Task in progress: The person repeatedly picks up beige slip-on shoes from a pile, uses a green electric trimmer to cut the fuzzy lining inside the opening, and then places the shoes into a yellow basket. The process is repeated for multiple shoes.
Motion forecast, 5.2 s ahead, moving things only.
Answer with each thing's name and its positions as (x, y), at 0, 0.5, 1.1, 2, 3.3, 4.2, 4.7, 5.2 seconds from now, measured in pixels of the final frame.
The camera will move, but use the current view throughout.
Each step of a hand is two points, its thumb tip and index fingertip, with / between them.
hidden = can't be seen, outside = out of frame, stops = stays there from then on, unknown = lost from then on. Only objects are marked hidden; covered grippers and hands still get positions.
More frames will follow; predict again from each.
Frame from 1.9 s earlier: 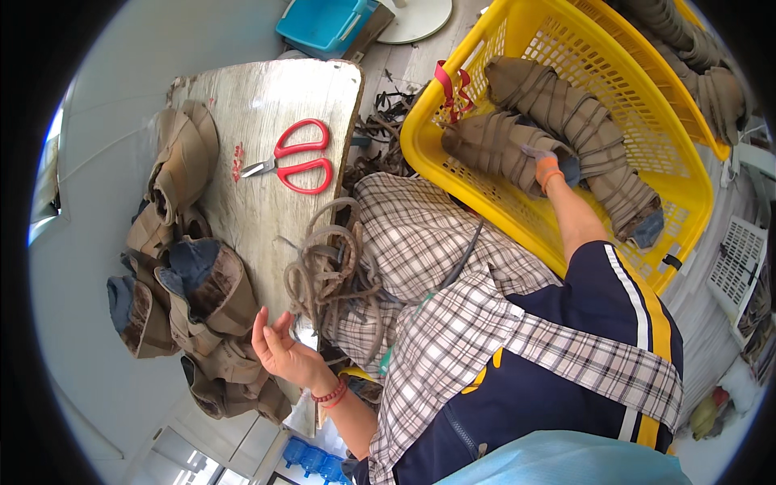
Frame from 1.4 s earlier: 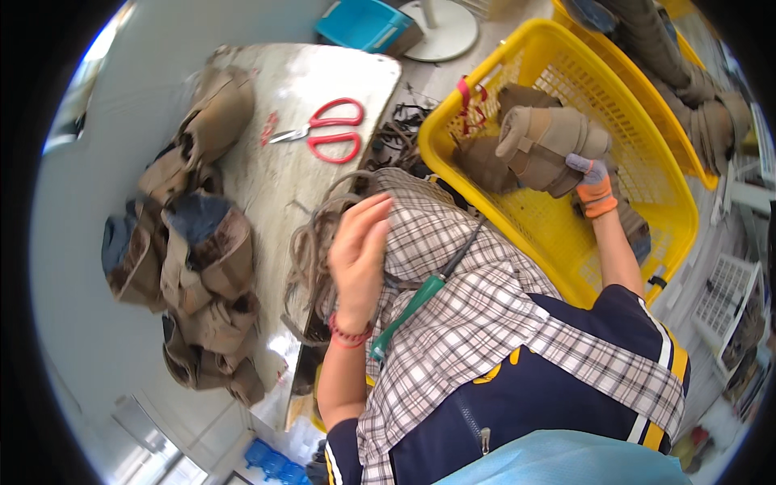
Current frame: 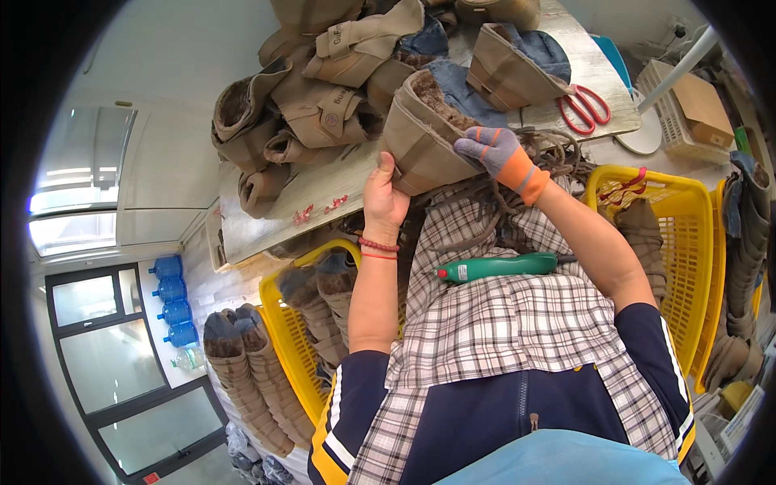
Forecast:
green electric trimmer: (497, 267) (497, 267) (497, 267) (560, 178) (515, 186) (535, 153) (579, 117) (526, 237)
beige fur-lined shoe upper: (446, 112) (448, 109) (444, 105) (403, 135) (414, 109) (430, 82) (483, 99) (402, 185)
beige fur-lined shoe upper: (424, 148) (434, 157) (425, 149) (370, 184) (401, 181) (409, 147) (448, 164) (362, 239)
left hand: (382, 153)/(404, 137) (392, 163)/(409, 145) (389, 148)/(405, 132) (315, 191)/(331, 172) (372, 216)/(374, 179) (454, 217)/(457, 204) (463, 235)/(458, 205) (319, 232)/(337, 212)
right hand: (460, 145)/(458, 149) (472, 129)/(469, 130) (491, 114)/(487, 108) (565, 208)/(580, 178) (518, 221)/(537, 180) (537, 186)/(548, 165) (593, 139)/(580, 140) (530, 255)/(539, 235)

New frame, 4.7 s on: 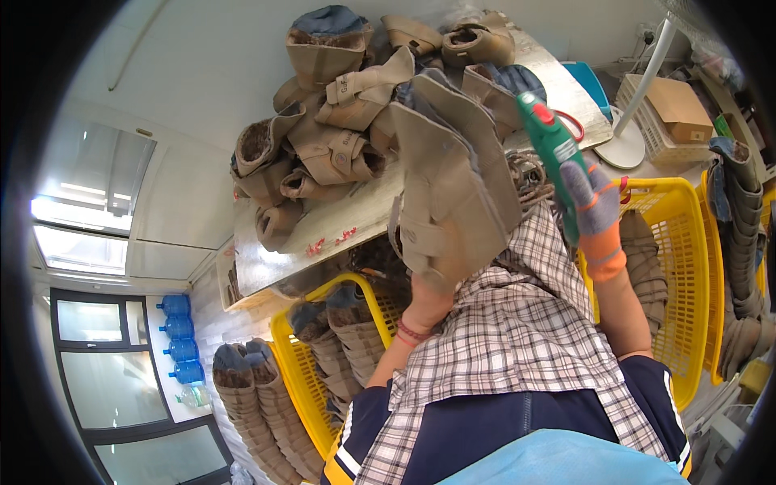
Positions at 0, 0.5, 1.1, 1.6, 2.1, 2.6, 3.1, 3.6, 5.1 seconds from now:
green electric trimmer: (553, 145) (519, 267) (498, 292) (494, 290) (488, 288) (488, 288) (488, 288) (492, 281) (502, 237)
beige fur-lined shoe upper: (467, 139) (398, 227) (426, 239) (461, 215) (383, 41) (402, 62) hidden hidden (390, 63)
beige fur-lined shoe upper: (439, 204) (364, 279) (368, 287) (413, 252) (376, 235) (374, 226) (415, 223) (412, 220) (408, 204)
left hand: (457, 270)/(450, 242) (323, 272)/(339, 253) (346, 265)/(366, 255) (372, 246)/(398, 225) (302, 276)/(329, 282) (296, 269)/(328, 278) (327, 246)/(353, 248) (336, 240)/(355, 250) (341, 232)/(357, 209)
right hand: (566, 165)/(558, 167) (523, 284)/(532, 264) (498, 274)/(512, 269) (447, 272)/(437, 261) (393, 2)/outside (454, 39)/(447, 37) (506, 264)/(513, 263) (510, 296)/(512, 282) (519, 267)/(533, 226)

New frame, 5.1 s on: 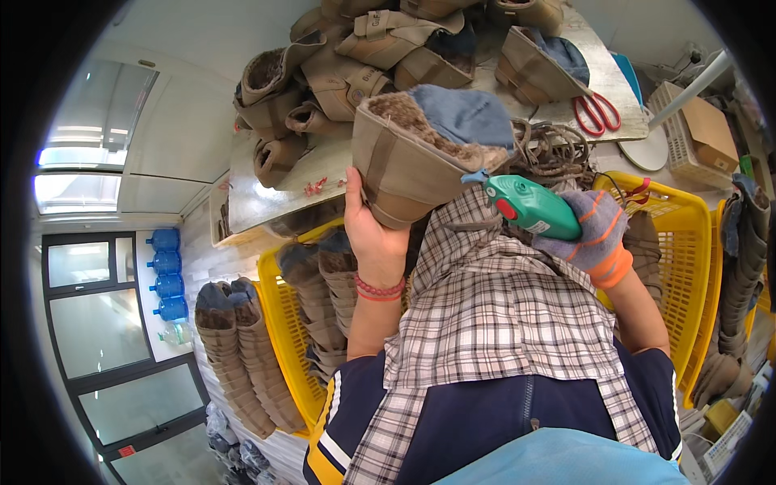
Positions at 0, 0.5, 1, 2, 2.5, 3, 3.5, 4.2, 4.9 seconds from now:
green electric trimmer: (532, 206) (517, 181) (536, 145) (470, 258) (499, 263) stops
beige fur-lined shoe upper: (427, 152) (419, 123) (413, 100) (376, 164) (400, 159) (325, 76) (258, 23) (294, 16) (294, 16)
beige fur-lined shoe upper: hidden hidden hidden hidden hidden hidden (592, 206) (592, 230) (618, 170)
stack of beige shoe uppers: hidden hidden hidden hidden hidden hidden (608, 240) (611, 270) (691, 197)
left hand: (348, 172)/(369, 150) (400, 186)/(397, 154) (447, 179)/(447, 160) (286, 200)/(311, 190) (307, 181)/(325, 201) (236, 150)/(254, 122) (230, 52)/(219, 61) (280, 123)/(276, 110) (585, 205)/(575, 155)
right hand: (538, 241)/(560, 202) (518, 224)/(539, 185) (532, 185)/(547, 169) (484, 276)/(500, 250) (522, 228)/(527, 219) (631, 225)/(634, 224) (639, 290)/(639, 293) (591, 245)/(593, 242) (623, 232)/(650, 206)

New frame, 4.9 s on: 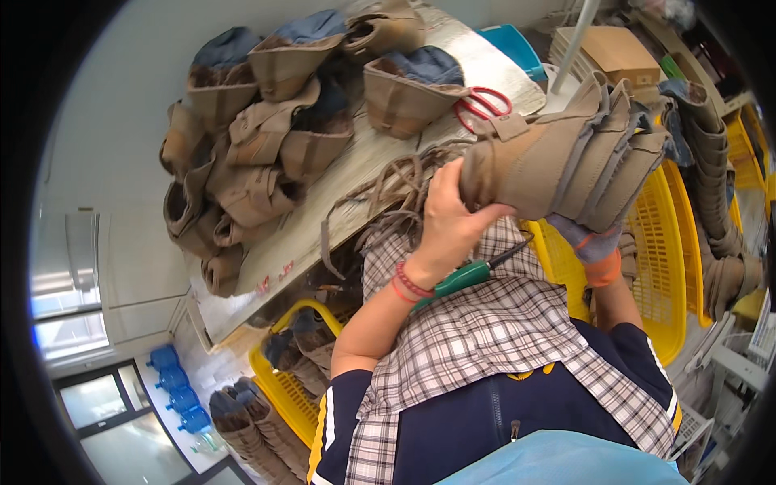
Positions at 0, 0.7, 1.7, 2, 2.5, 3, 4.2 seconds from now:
green electric trimmer: (453, 281) (453, 281) (439, 286) (434, 286) (459, 222) (459, 234) (415, 215)
beige fur-lined shoe upper: (515, 167) (379, 210) (348, 242) (341, 244) (349, 242) (363, 236) (314, 200)
stack of beige shoe uppers: (609, 158) (459, 152) (485, 100) stops
left hand: (501, 209)/(475, 163) (353, 248)/(354, 228) (280, 303)/(297, 285) (290, 288)/(300, 269) (300, 269)/(310, 252) (306, 257)/(319, 241) (361, 254)/(351, 237)
right hand: (553, 216)/(572, 178) (486, 175)/(480, 149) (471, 278)/(460, 266) (460, 288)/(453, 266) (483, 235)/(488, 198) (483, 246)/(483, 208) (433, 246)/(440, 202)

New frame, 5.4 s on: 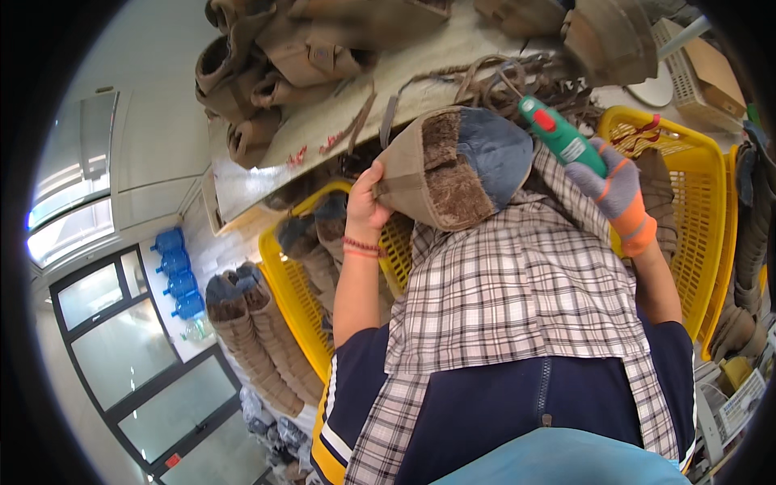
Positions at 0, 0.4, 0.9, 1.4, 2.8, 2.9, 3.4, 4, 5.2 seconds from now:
green electric trimmer: (563, 137) (511, 180) (512, 180) (500, 226) (519, 215) stops
red-handled scissors: hidden hidden hidden hidden hidden hidden (606, 43) (595, 41) (471, 148)
beige fur-lined shoe upper: (451, 167) (450, 171) (451, 172) (462, 170) (462, 174) (461, 178) (470, 175) (444, 186) (418, 188)
stack of beige shoe uppers: (610, 40) (610, 40) (610, 40) (610, 40) (622, 28) (624, 27) outside outside outside
left hand: (373, 161)/(393, 149) (375, 189)/(393, 183) (376, 199)/(395, 192) (372, 185)/(390, 174) (372, 179)/(387, 169) (372, 179)/(386, 169) (371, 178)/(386, 168) (373, 176)/(387, 167) (378, 163)/(391, 155)
right hand: (566, 167)/(573, 154) (516, 199)/(539, 187) (518, 202)/(540, 185) (517, 235)/(534, 213) (629, 56)/(651, 35) (631, 47)/(637, 29) outside (604, 46)/(610, 38) (487, 155)/(486, 133)

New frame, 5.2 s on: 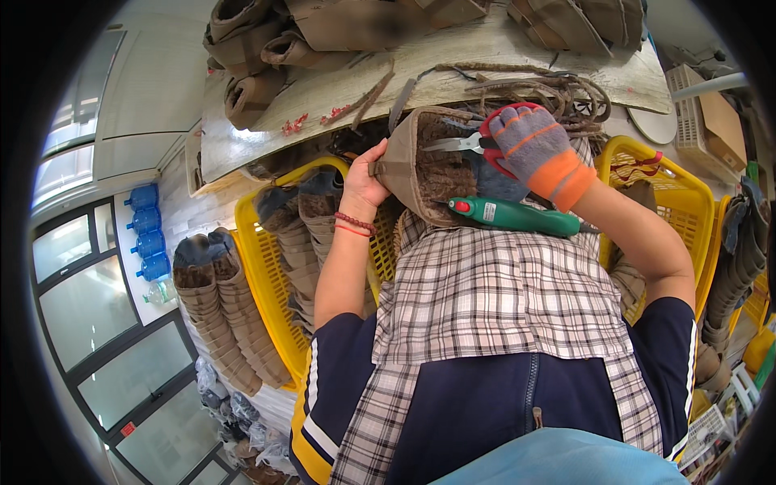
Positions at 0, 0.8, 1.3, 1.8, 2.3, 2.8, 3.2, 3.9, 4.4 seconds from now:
red-handled scissors: (483, 141) (526, 138) (565, 166) (631, 112) (649, 75) (653, 86) stops
beige fur-lined shoe upper: (439, 164) (447, 166) (213, 97) (201, 13) (179, 11) stops
bundle of brown trimmed strips: (540, 99) (540, 99) (540, 99) (540, 99) (540, 99) (540, 99) (471, 119) (479, 133) (413, 154)
left hand: (381, 140)/(396, 135) (378, 145)/(394, 137) (202, 176)/(205, 153) (186, 37)/(196, 32) (248, 42)/(256, 39) (457, 45)/(447, 30) (417, 92)/(410, 74) (485, 148)/(497, 98) (377, 164)/(376, 150)
right hand: (495, 151)/(498, 130) (536, 150)/(544, 124) (569, 184)/(581, 169) (627, 115)/(638, 117) (643, 81)/(658, 85) (609, 98)/(626, 91) (496, 151)/(510, 95) (475, 136)/(466, 125) (538, 108)/(532, 89)

